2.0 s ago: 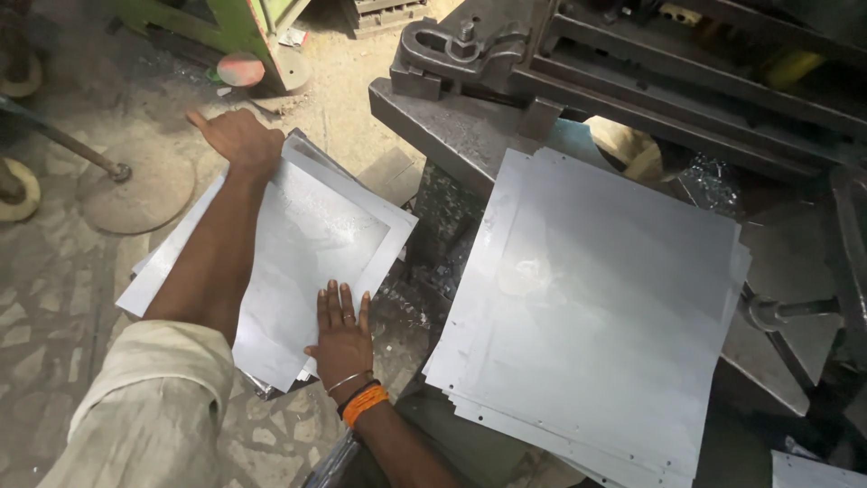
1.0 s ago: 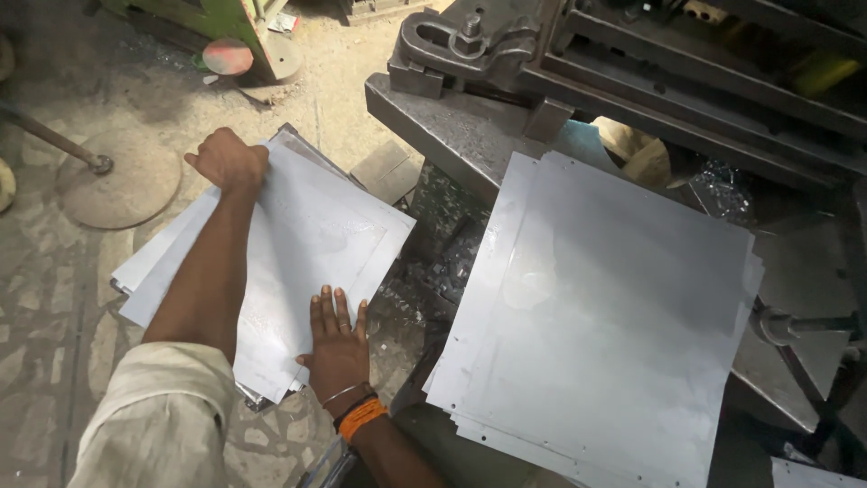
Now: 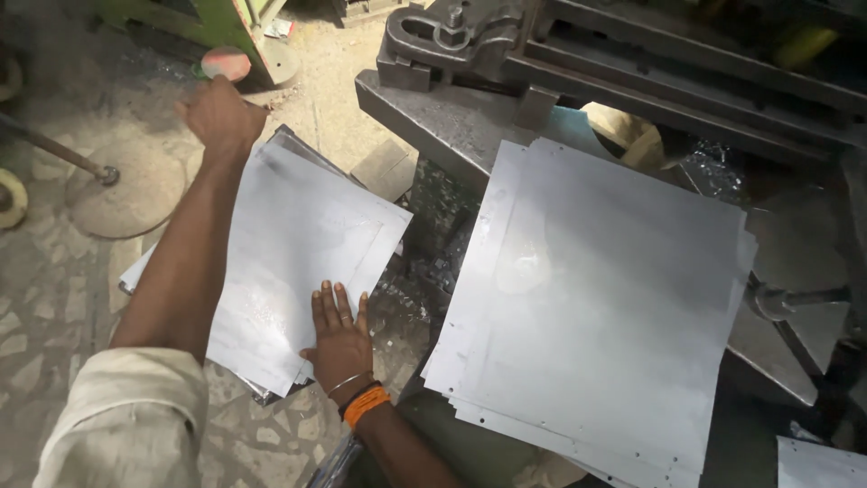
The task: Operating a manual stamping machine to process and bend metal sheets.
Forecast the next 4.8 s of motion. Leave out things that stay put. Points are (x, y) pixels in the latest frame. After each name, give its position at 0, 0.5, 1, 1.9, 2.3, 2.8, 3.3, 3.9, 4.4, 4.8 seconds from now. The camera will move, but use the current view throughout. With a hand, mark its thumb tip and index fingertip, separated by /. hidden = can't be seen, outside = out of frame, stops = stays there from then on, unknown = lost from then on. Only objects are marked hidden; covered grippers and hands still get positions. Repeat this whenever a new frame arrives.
grey metal sheet: (278, 264) (275, 267) (276, 265) (269, 269) (257, 271) (262, 279) (296, 302) (671, 283) (725, 242) (716, 234)
left hand: (241, 108)/(230, 98) (234, 125)/(209, 112) (246, 157)/(234, 157) (242, 135)/(232, 142) (238, 132)/(231, 138) (286, 246)/(242, 227) (257, 226)/(228, 222) (548, 257)/(534, 203) (617, 209)/(601, 185) (628, 208)/(610, 183)
right hand: (303, 351)/(318, 291) (314, 323)/(341, 277) (312, 318)/(344, 267) (319, 314)/(346, 261) (317, 315)/(346, 263) (343, 321)/(398, 313) (323, 323)/(362, 288) (759, 357)/(782, 304) (817, 304)/(840, 284) (800, 306)/(805, 273)

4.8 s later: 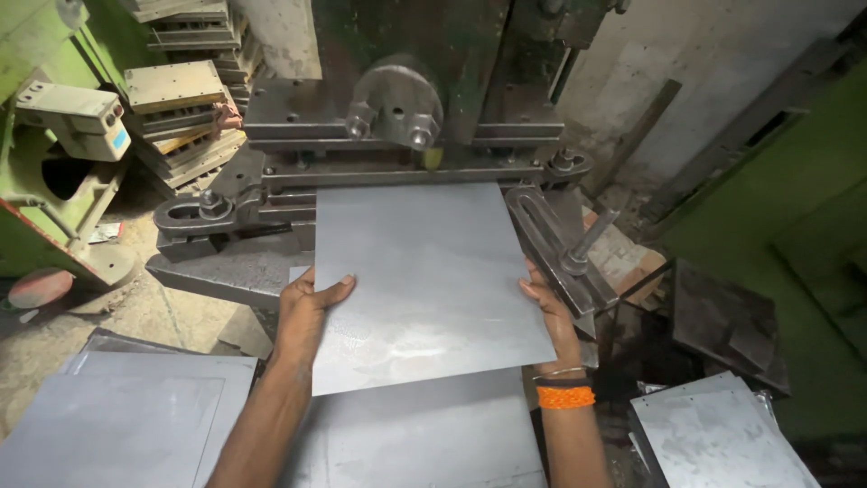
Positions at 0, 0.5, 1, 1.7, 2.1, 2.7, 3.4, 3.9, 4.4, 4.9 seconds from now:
grey metal sheet: (423, 275) (417, 290) (339, 450) (409, 310) (412, 284) (408, 277) (399, 276) (410, 453) stops
grey metal sheet: (122, 427) (122, 427) (122, 427) (122, 427) (122, 427) (122, 427) (122, 427) (122, 427) outside (168, 471)
left hand: (355, 286)/(344, 274) (347, 291)/(343, 281) (293, 417)/(378, 373) (346, 276)/(340, 263) (344, 263)/(334, 245) (342, 261)/(332, 243) (343, 250)/(331, 233) (299, 331)/(242, 300) outside (85, 479)/(92, 476)
right hand: (536, 286)/(534, 263) (516, 289)/(517, 277) (416, 309)/(383, 244) (524, 322)/(522, 296) (517, 286)/(516, 269) (528, 279)/(523, 269) (509, 266)/(516, 257) (362, 389)/(386, 325) outside (187, 469)/(207, 427)

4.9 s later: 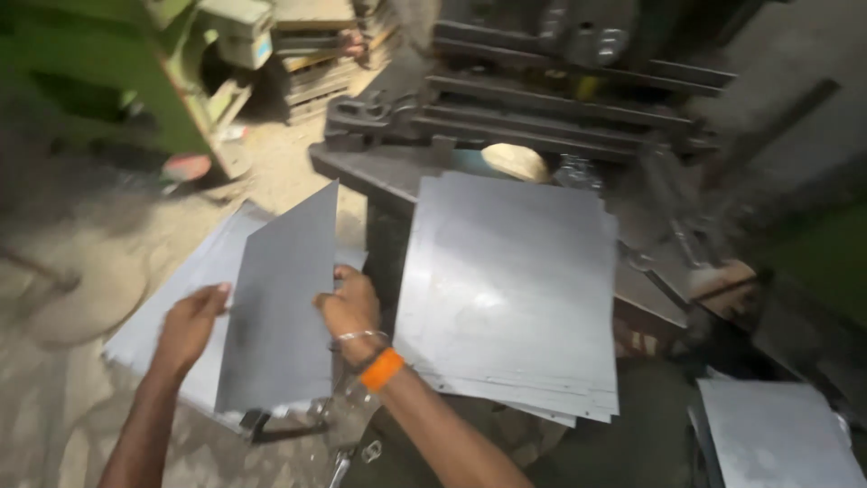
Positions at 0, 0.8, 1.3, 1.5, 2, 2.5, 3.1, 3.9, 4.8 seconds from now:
grey metal sheet: (282, 305) (528, 191) (541, 188) (540, 190) (537, 190) (501, 312) (545, 193) (549, 194) (499, 278)
left hand: (225, 289)/(224, 292) (465, 173)/(455, 155) (481, 161)/(474, 149) (480, 161)/(474, 147) (461, 160)/(461, 160) (402, 209)/(443, 234) (479, 182)/(470, 170) (492, 168)/(478, 155) (204, 221)/(163, 215)
right hand: (309, 300)/(323, 275) (612, 214)/(612, 199) (635, 216)/(631, 206) (630, 215)/(626, 201) (617, 210)/(620, 206) (492, 258)/(496, 175) (632, 235)/(639, 212) (644, 223)/(641, 209) (301, 327)/(326, 302)

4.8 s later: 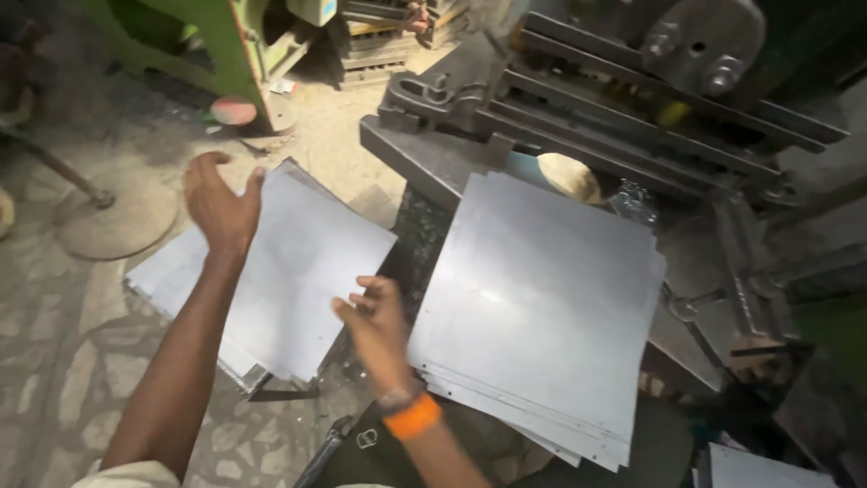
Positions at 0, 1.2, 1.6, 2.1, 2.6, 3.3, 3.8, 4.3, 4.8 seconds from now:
grey metal sheet: (278, 274) (256, 256) (290, 288) (284, 294) (286, 297) (290, 289) (286, 282) (488, 296) (624, 244)
left hand: (264, 174)/(229, 160) (282, 281)/(237, 252) (318, 308)/(285, 288) (262, 292)/(225, 270) (258, 291)/(227, 270) (256, 287)/(227, 268) (240, 280)/(228, 270) (355, 254)/(359, 254) (542, 218)/(536, 200)
right hand: (335, 301)/(362, 282) (339, 358)/(353, 323) (333, 360)/(345, 342) (337, 350)/(352, 333) (340, 349)/(350, 331) (342, 342)/(348, 318) (294, 307)/(308, 275) (574, 343)/(582, 314) (702, 291)/(705, 274)

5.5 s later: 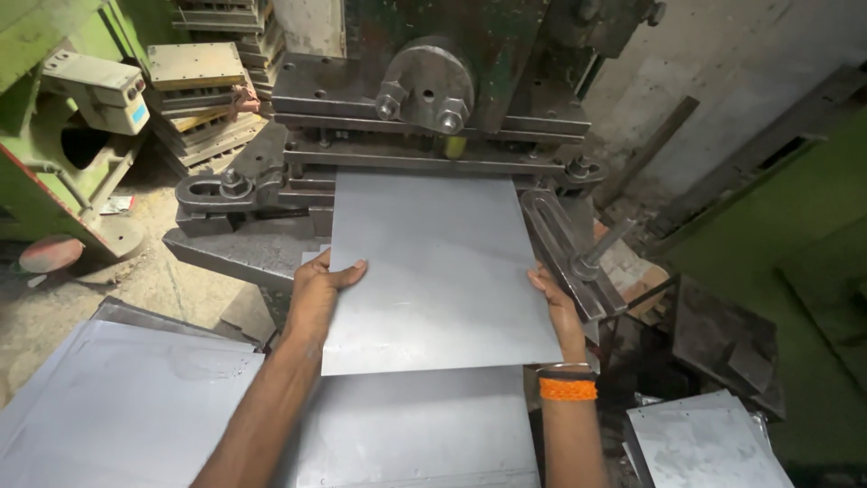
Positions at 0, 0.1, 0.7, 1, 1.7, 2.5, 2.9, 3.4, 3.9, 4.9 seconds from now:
grey metal sheet: (433, 267) (434, 266) (432, 271) (413, 305) (427, 292) (433, 270) (430, 259) (405, 343) (413, 360) outside
stack of punched metal sheets: (417, 431) (417, 431) (417, 431) (417, 431) (417, 431) (417, 431) (417, 431) (358, 386) (418, 395) outside
left hand: (364, 272)/(358, 256) (364, 269)/(357, 253) (359, 270)/(350, 250) (271, 296)/(345, 295) (348, 297)/(352, 288) (366, 247)/(356, 233) (363, 239)/(359, 228) (342, 329)/(296, 306) (360, 333)/(333, 324) outside/(520, 462)
right hand: (539, 277)/(536, 265) (535, 286)/(526, 270) (528, 272)/(527, 262) (496, 315)/(515, 289) (533, 317)/(537, 296) (534, 282)/(531, 273) (525, 276)/(528, 263) (497, 364)/(538, 342) (486, 353)/(498, 361) outside

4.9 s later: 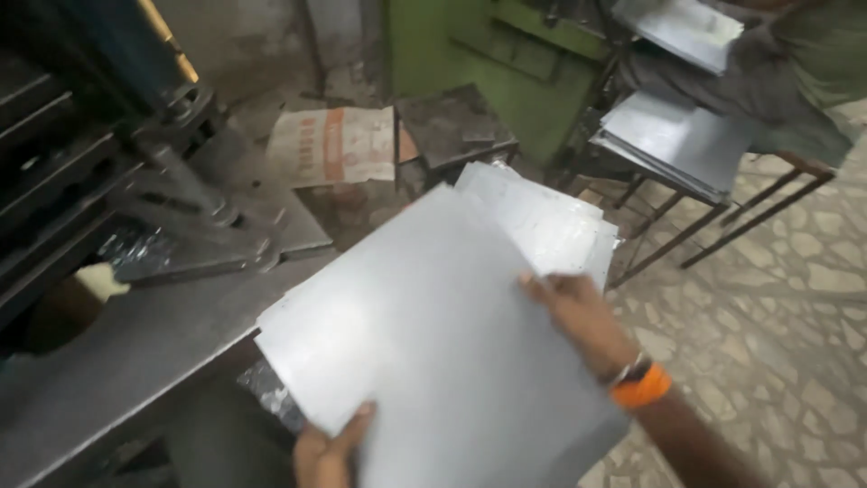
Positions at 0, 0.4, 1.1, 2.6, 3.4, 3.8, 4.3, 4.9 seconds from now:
grey metal sheet: (440, 352) (520, 252) (520, 239) hidden (446, 272) stops
stack of punched metal sheets: (440, 352) (526, 253) (519, 243) hidden (444, 278) stops
left hand: (364, 416)/(347, 407) (492, 303)/(477, 323) (456, 329)/(453, 321) outside outside outside outside outside
right hand: (526, 279)/(548, 285) (573, 170)/(589, 198) (514, 233)/(523, 208) outside (168, 484)/(140, 437) (183, 309)/(164, 283) (231, 269)/(220, 254) (198, 303)/(192, 279)

